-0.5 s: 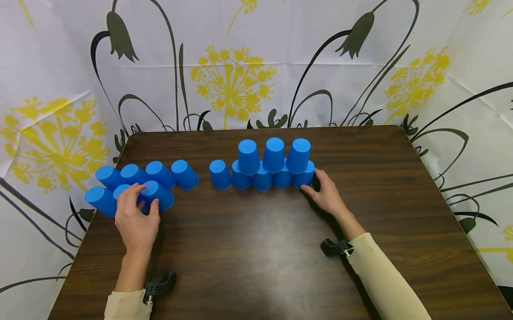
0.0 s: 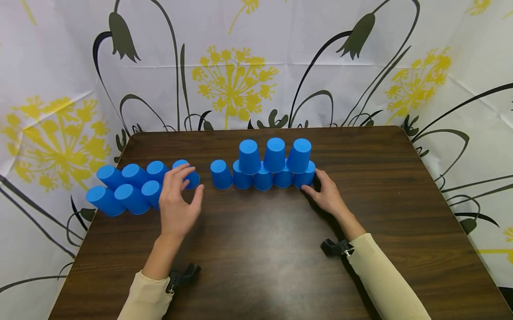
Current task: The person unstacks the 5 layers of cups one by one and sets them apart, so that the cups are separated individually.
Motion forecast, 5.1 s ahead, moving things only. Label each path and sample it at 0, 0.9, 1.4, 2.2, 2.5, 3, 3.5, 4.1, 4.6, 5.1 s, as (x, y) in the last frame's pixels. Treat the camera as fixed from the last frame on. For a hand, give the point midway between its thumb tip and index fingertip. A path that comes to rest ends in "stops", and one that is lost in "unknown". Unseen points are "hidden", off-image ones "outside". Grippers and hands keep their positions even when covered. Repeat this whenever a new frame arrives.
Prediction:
blue plastic cup: (249, 156) (250, 156) (237, 159) (182, 192) stops
left hand: (190, 176) (245, 153) (229, 158) (174, 188) (174, 189) (173, 190) (170, 190) (235, 180) (270, 154) (270, 152)

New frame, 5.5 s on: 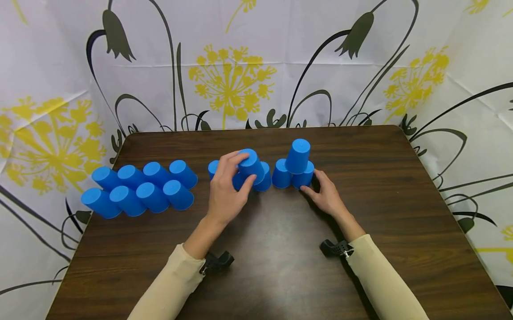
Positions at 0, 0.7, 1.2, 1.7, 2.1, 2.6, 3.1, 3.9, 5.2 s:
blue plastic cup: (252, 165) (96, 228) (93, 230) (94, 227) stops
blue plastic cup: (298, 156) (298, 156) (298, 156) (298, 156) (298, 156) (298, 156) (298, 156) (300, 154) (129, 223)
left hand: (242, 165) (84, 224) (80, 228) (78, 225) (76, 226) (103, 209) (264, 185) (293, 155) (122, 220)

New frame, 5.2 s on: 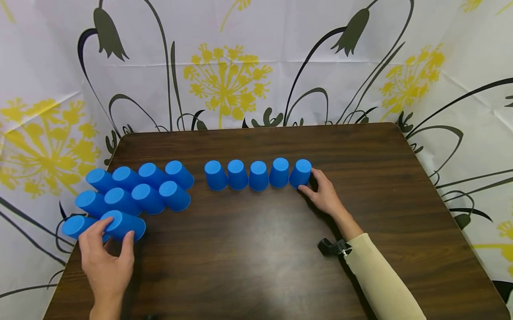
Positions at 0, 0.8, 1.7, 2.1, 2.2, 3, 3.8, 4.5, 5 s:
blue plastic cup: (124, 226) (119, 229) (117, 228) (112, 228) stops
blue plastic cup: (216, 175) (216, 175) (216, 175) (216, 175) (216, 175) (216, 175) (216, 176) (156, 224) (147, 225)
left hand: (117, 223) (108, 225) (103, 226) (116, 217) (144, 209) (209, 169) (208, 171) (147, 219) (137, 220)

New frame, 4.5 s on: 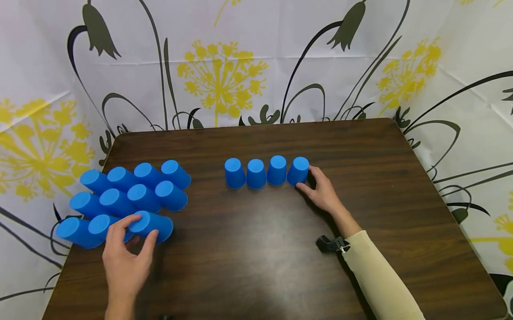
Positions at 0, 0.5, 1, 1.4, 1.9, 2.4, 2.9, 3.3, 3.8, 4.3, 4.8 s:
blue plastic cup: (151, 226) (143, 227) (141, 224) (141, 225) (128, 230) stops
blue plastic cup: (235, 173) (235, 173) (235, 173) (235, 173) (235, 173) (235, 173) (235, 174) (234, 175) (201, 204) (166, 220) (165, 220)
left hand: (142, 220) (133, 221) (129, 219) (128, 220) (154, 209) (217, 183) (229, 169) (228, 171) (193, 200) (159, 217) (157, 217)

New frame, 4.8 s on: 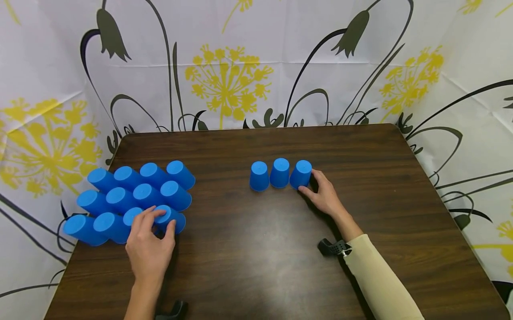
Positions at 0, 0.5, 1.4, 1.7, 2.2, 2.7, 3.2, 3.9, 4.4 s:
blue plastic cup: (259, 176) (259, 176) (259, 176) (259, 176) (259, 176) (245, 183) (208, 191) (206, 192) (204, 192)
left hand: (162, 216) (162, 216) (230, 201) (245, 184) (254, 173) (238, 178) (201, 186) (195, 186) (237, 184)

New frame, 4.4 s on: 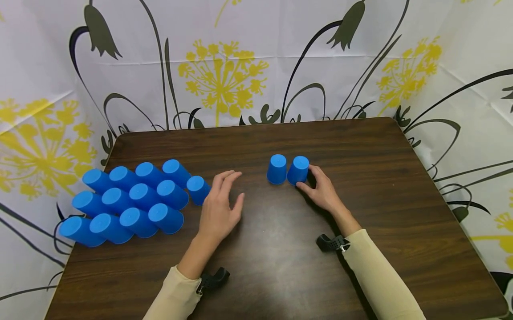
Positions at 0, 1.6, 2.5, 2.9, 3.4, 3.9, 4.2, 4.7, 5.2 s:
blue plastic cup: (277, 169) (248, 194) (195, 218) stops
blue plastic cup: (298, 170) (298, 170) (298, 170) (298, 170) (298, 171) (263, 171) (231, 168) (206, 166) (202, 168)
left hand: (233, 183) (239, 193) (185, 219) stops
right hand: (291, 174) (291, 174) (291, 174) (290, 175) (290, 175) (257, 173) (226, 170) (201, 168) (198, 170)

